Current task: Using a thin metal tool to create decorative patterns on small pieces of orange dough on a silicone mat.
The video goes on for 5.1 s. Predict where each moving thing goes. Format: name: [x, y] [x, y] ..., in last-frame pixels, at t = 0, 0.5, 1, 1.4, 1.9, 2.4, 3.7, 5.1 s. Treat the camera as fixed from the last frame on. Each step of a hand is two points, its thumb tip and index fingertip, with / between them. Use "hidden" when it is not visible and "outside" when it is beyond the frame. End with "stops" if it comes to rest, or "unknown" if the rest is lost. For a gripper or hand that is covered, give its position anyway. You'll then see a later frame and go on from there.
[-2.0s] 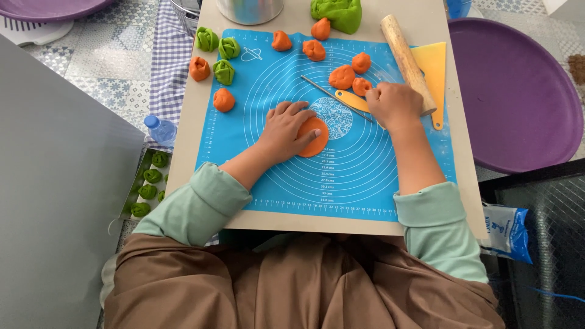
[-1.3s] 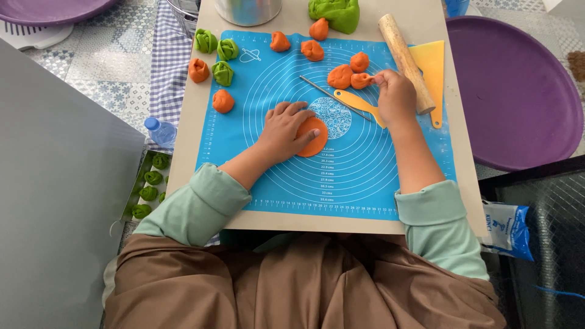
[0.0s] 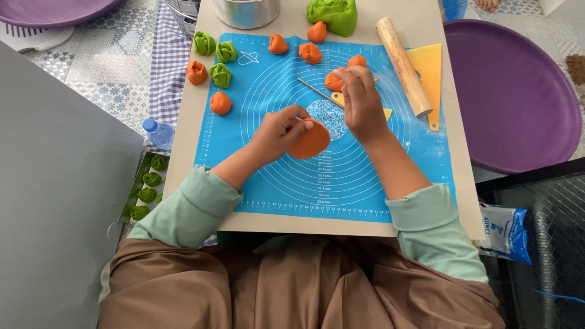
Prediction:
flat orange dough disc: [310, 139] [301, 140] [275, 109] [281, 122] [292, 136] [301, 141] [299, 132] [308, 147]
left hand: [310, 124]/[308, 124] [299, 124]/[303, 120] [267, 89]/[281, 84] [273, 98]/[284, 97] [293, 127]/[299, 117] [298, 145]/[298, 106] [301, 127]/[302, 127] [315, 150]/[301, 160]
right hand: [347, 84]/[333, 71] [333, 89]/[329, 80] [328, 95]/[329, 90] [333, 90]/[335, 95] [338, 85]/[329, 83] [317, 102]/[312, 97] [317, 104]/[319, 103] [307, 157]/[326, 136]

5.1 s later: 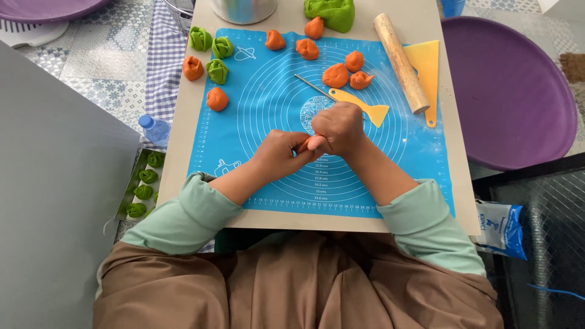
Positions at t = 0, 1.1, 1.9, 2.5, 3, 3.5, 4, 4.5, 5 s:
flat orange dough disc: [307, 144] [319, 153] [313, 144] [313, 146] [315, 132] [312, 149] [316, 158] [315, 137] [314, 144]
left hand: [314, 147]/[300, 157] [314, 149]/[313, 156] [316, 149]/[317, 153] [311, 144]/[321, 128] [316, 141]/[320, 140] [321, 159]/[321, 137] [310, 153]/[327, 145] [313, 147]/[314, 151] [323, 152]/[327, 140]
right hand: [305, 154]/[325, 133] [300, 150]/[314, 126] [298, 151]/[324, 136] [323, 129]/[316, 131] [340, 111]/[316, 113] [309, 133]/[328, 139] [295, 144]/[308, 134] [338, 128]/[316, 111] [334, 112]/[332, 135]

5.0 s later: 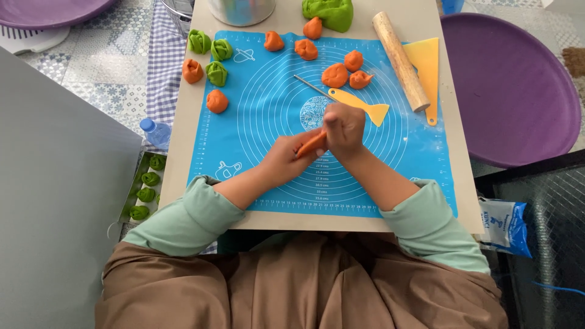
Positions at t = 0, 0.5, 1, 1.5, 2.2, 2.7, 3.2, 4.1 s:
flat orange dough disc: [312, 143] [309, 154] [318, 150] [317, 139] [297, 125] [294, 124] stops
tiny orange dough piece: hidden hidden hidden hidden [336, 119] [322, 108] [300, 121] hidden
left hand: [321, 152]/[325, 139] [318, 160]/[321, 155] [314, 153]/[318, 148] [315, 146]/[324, 136] [289, 112]/[301, 103] [274, 102]/[300, 107] [273, 104]/[305, 110] [274, 103]/[305, 109]
right hand: [331, 111]/[330, 134] [292, 142]/[315, 139] [293, 149]/[309, 127] [338, 100]/[337, 127] [336, 91]/[336, 95] [314, 105]/[317, 107] [295, 123]/[292, 115] [295, 127]/[291, 127]

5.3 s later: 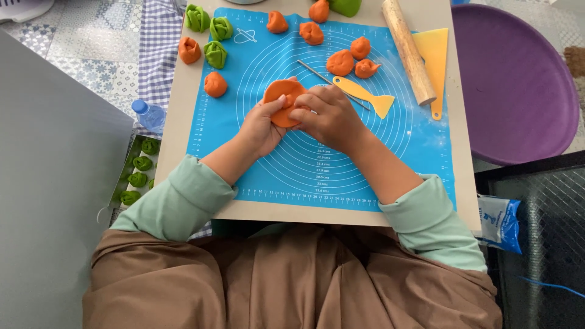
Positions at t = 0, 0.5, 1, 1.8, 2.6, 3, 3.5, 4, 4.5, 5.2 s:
flat orange dough disc: [283, 101] [286, 104] [286, 105] [296, 108] [300, 112] [297, 115] [296, 123] [299, 102] [297, 103] [296, 111]
left hand: [287, 96]/[294, 88] [294, 101]/[302, 93] [297, 106]/[302, 96] [295, 108]/[309, 93] [290, 118]/[311, 92] [292, 119]/[311, 90] [295, 124]/[314, 94] [297, 117]/[293, 75] [298, 119]/[303, 84] [290, 98]/[302, 89]
right hand: [290, 121]/[293, 114] [285, 132]/[285, 110] [288, 120]/[290, 120] [297, 107]/[301, 93] [298, 110]/[301, 101] [298, 111]/[303, 107] [297, 117]/[299, 112] [305, 114]/[308, 78] [292, 120]/[305, 97] [297, 108]/[301, 106]

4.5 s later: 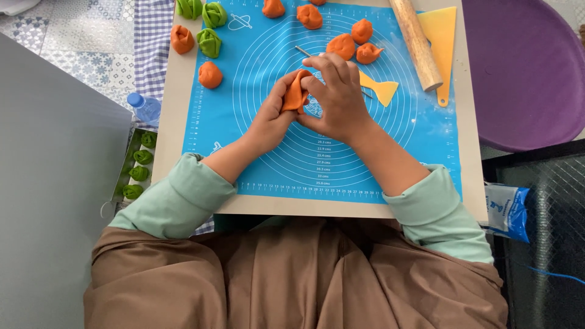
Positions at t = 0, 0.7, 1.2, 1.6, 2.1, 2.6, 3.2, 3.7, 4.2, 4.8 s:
left hand: [297, 109]/[302, 72] [288, 88]/[301, 77] [292, 92]/[292, 67] [287, 93]/[286, 67] [297, 99]/[297, 78] [290, 88]/[295, 75] [299, 96]/[301, 74] [302, 101]/[301, 75] stops
right hand: [291, 110]/[304, 86] [296, 98]/[300, 95] [297, 100]/[309, 93] [294, 102]/[305, 100] [303, 89]/[307, 94] [297, 104]/[293, 72] [304, 91]/[300, 81] [298, 99]/[296, 92] [294, 104]/[298, 100] [293, 105]/[295, 98]

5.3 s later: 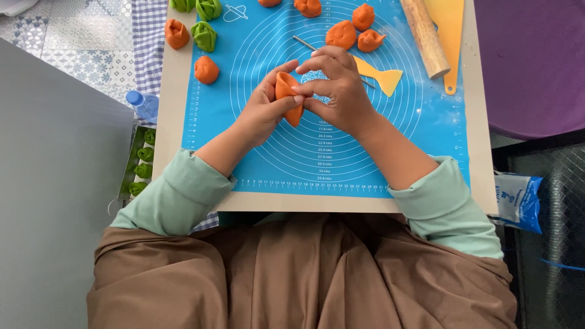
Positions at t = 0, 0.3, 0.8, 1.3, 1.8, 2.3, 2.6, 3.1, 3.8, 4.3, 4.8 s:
flat orange dough disc: [289, 98] [290, 98] [296, 91] [293, 92] [299, 90] [299, 89] [299, 90] [296, 88] [298, 87] [302, 84] [303, 85]
left hand: [301, 97]/[298, 62] [300, 100]/[300, 62] [297, 90]/[306, 80] [298, 90]/[303, 76] [299, 94]/[306, 78] [295, 88]/[304, 73] [297, 89]/[307, 79] [292, 83]/[302, 78] [296, 92]/[307, 76] [294, 88]/[306, 72] [294, 87]/[306, 72]
right hand: [292, 97]/[293, 90] [292, 96]/[294, 92] [299, 83]/[301, 83] [304, 83]/[295, 79] [308, 89]/[308, 84] [304, 87]/[311, 88] [301, 81]/[310, 90] [303, 81]/[301, 82] [307, 83]/[301, 78] [309, 72]/[296, 64] [306, 71]/[306, 74]

